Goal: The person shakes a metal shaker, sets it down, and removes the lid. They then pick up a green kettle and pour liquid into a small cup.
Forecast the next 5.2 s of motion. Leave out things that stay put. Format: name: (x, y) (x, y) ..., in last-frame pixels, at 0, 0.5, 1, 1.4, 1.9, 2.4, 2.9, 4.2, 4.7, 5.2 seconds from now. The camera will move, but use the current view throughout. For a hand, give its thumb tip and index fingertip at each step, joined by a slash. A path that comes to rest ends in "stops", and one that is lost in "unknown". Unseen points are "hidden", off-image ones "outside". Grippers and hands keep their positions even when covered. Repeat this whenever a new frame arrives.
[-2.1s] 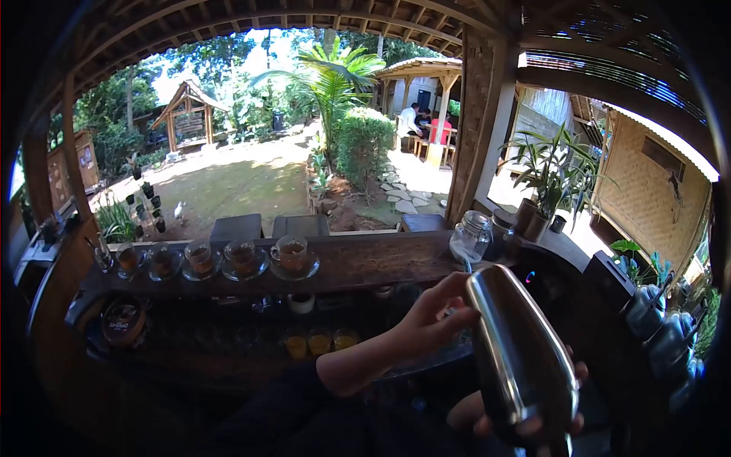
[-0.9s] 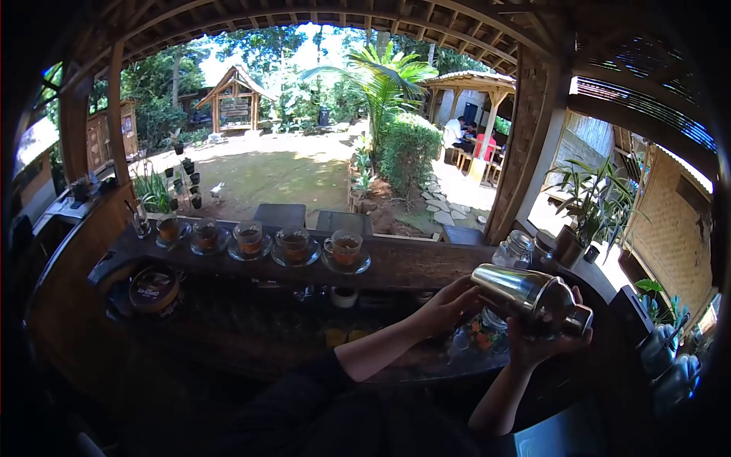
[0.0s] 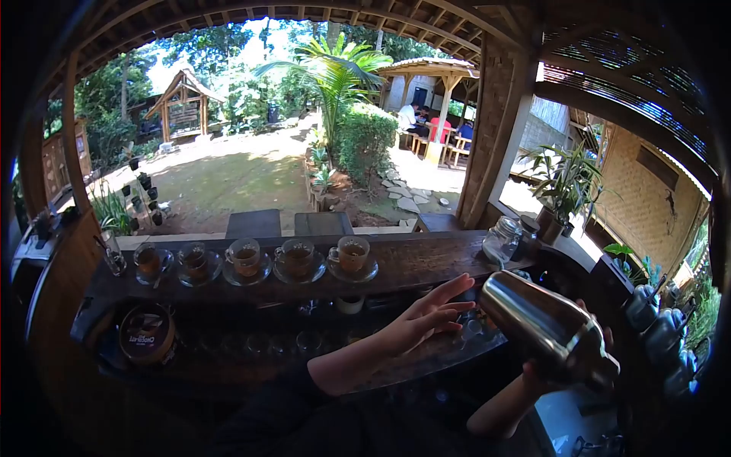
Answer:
stainless steel cocktail shaker: (548, 329) (589, 368) (626, 355) (625, 309) (614, 326) (601, 375) (548, 369) (578, 282) (571, 272) (503, 294)
left hand: (454, 312)/(466, 276) (484, 279)/(501, 265) (534, 275)/(550, 270) (510, 260)/(524, 252) (503, 250)/(517, 242) (484, 256)/(521, 256) (546, 295)/(563, 306) (550, 269)/(553, 254) (528, 245)/(539, 249) (454, 258)/(467, 262)
right hand: (546, 366)/(618, 354) (537, 401)/(616, 368) (634, 371)/(645, 341) (607, 340)/(646, 331) (564, 332)/(615, 300) outside/(620, 433) (516, 389)/(602, 343) (571, 302)/(621, 288) (564, 302)/(606, 268) (487, 335)/(539, 284)

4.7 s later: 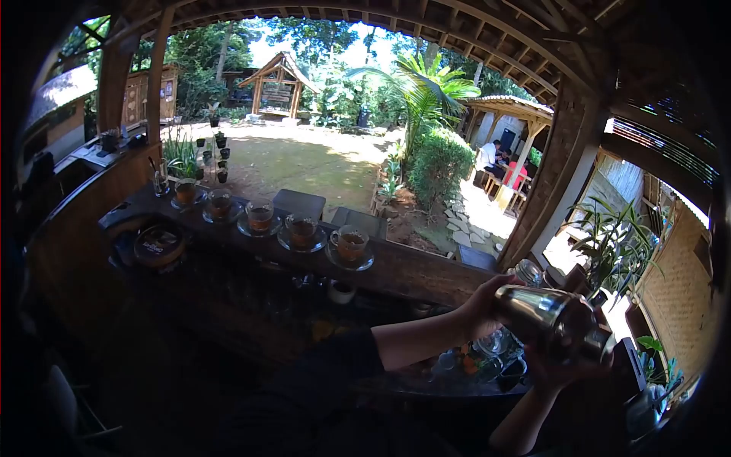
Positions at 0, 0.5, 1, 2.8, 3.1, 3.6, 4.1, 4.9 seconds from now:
stainless steel cocktail shaker: (552, 321) (427, 299) (218, 261) (182, 231) (144, 288) (220, 250) (322, 243) (444, 369)
left hand: (507, 272)/(525, 285) (399, 248)/(414, 259) (244, 218)/(255, 215) (196, 233)/(204, 221) (160, 220)/(164, 220) (243, 207)/(257, 201) (331, 218)/(349, 222) (446, 230)/(472, 249)
right hand: (525, 355)/(601, 331) (384, 334)/(448, 287) (203, 285)/(164, 261) (172, 260)/(152, 210) (145, 328)/(112, 340) (198, 281)/(154, 280) (273, 261)/(271, 240) (371, 395)/(488, 403)

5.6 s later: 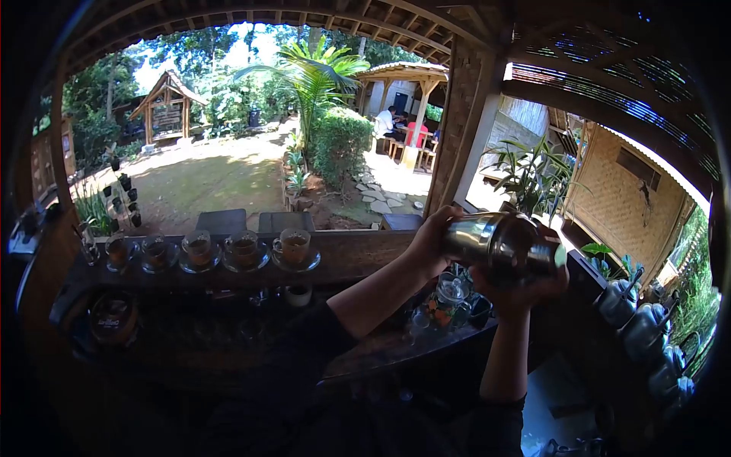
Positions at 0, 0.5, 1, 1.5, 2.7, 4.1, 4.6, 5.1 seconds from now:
stainless steel cocktail shaker: (503, 246) (532, 269) (532, 292) (527, 301) (402, 224) (226, 254) (178, 308) (146, 337)
left hand: (455, 210)/(470, 215) (477, 221)/(487, 221) (495, 225)/(508, 221) (501, 225)/(518, 220) (363, 213)/(384, 219) (212, 250)/(228, 235) (174, 270)/(183, 255) (136, 274)/(147, 259)
right hand: (471, 272)/(546, 252) (507, 297)/(585, 275) (527, 335)/(576, 306) (483, 323)/(575, 298) (380, 244)/(456, 216) (218, 299)/(212, 262) (180, 336)/(154, 330) (157, 367)/(128, 372)

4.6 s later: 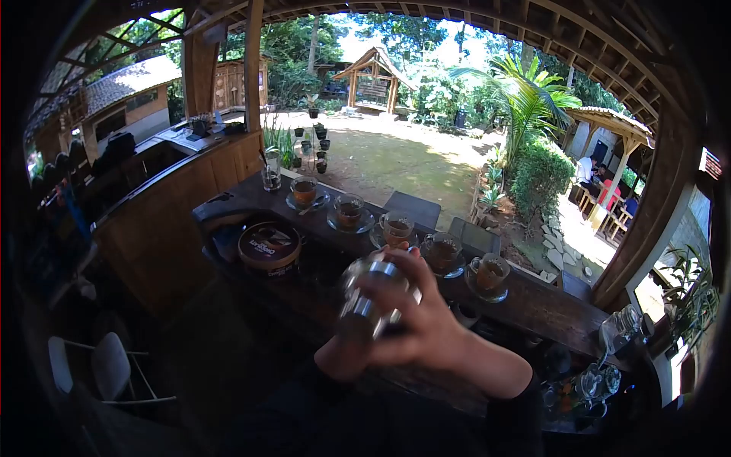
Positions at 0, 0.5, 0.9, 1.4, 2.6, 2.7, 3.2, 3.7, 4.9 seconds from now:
stainless steel cocktail shaker: (377, 296) (327, 309) (326, 256) (311, 295) (349, 261) (335, 282) (349, 296) (401, 355) (549, 358)
left hand: (381, 251)/(399, 241) (337, 236)/(360, 229) (336, 250)/(354, 244) (308, 240)/(323, 228) (344, 254)/(354, 246) (344, 250)/(365, 245) (345, 259)/(364, 257) (397, 283)/(415, 276) (513, 326)/(533, 313)
right hand: (370, 329)/(361, 325) (324, 347)/(298, 352) (322, 291)/(318, 255) (303, 328)/(290, 341) (328, 304)/(325, 284) (314, 322)/(316, 303) (330, 336)/(340, 331) (391, 396)/(406, 423) (547, 445)/(566, 430)

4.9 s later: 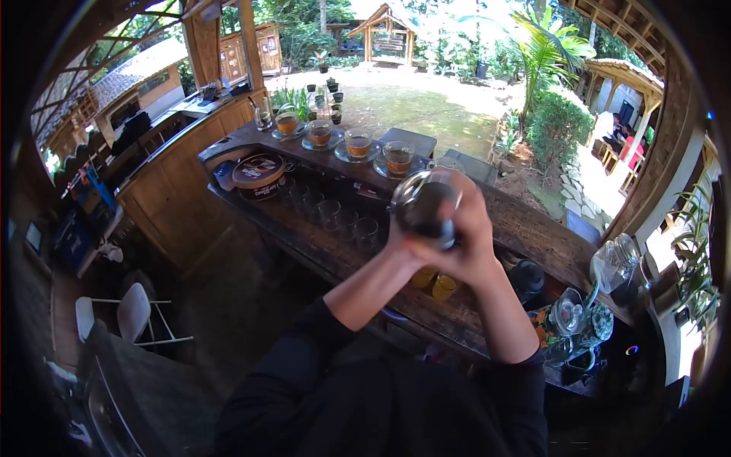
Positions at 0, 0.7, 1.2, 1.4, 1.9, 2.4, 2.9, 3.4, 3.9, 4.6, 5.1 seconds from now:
stainless steel cocktail shaker: (426, 208) (387, 250) (306, 194) (317, 188) (281, 167) (266, 144) (286, 152) (287, 182) (327, 237) (359, 228) (320, 174)
left hand: (411, 190)/(439, 182) (391, 173)/(418, 168) (330, 137)/(348, 136) (325, 145)/(343, 141) (308, 144)/(318, 140) (277, 140)/(282, 134) (296, 148)/(313, 144) (320, 154)/(327, 150) (348, 174)/(369, 170) (363, 197)/(373, 185) (340, 172)/(352, 161)
right hand: (405, 316)/(391, 269) (366, 315)/(363, 300) (281, 248)/(254, 214) (294, 232)/(282, 196) (253, 196)/(230, 176) (250, 175)/(243, 137) (250, 174)/(245, 139) (267, 213)/(242, 200) (304, 290)/(281, 298) (347, 275)/(350, 242) (295, 241)/(278, 221)

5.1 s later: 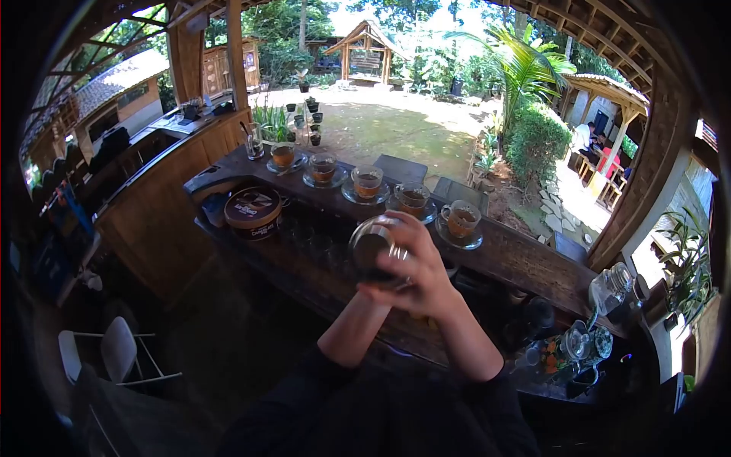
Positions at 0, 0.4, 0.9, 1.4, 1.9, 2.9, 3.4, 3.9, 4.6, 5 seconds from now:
stainless steel cocktail shaker: (379, 251) (336, 253) (324, 204) (335, 201) (425, 236) (632, 359) (606, 377) (569, 352) (601, 315) (613, 326)
left hand: (385, 237)/(398, 225) (339, 196)/(358, 191) (324, 184)/(345, 181) (325, 201)/(343, 187) (404, 213)/(423, 216) (614, 267)/(623, 276) (630, 250)/(646, 277) (596, 222)/(616, 259) (559, 274)/(566, 297) (582, 300)/(593, 321)
right hand: (370, 337)/(374, 336) (322, 297)/(310, 305) (310, 226)/(312, 205) (317, 239)/(315, 207) (413, 268)/(456, 238) (612, 390)/(645, 429) (573, 369)/(658, 368) (498, 366)/(598, 433) (597, 319)/(657, 338) (592, 341)/(654, 346)

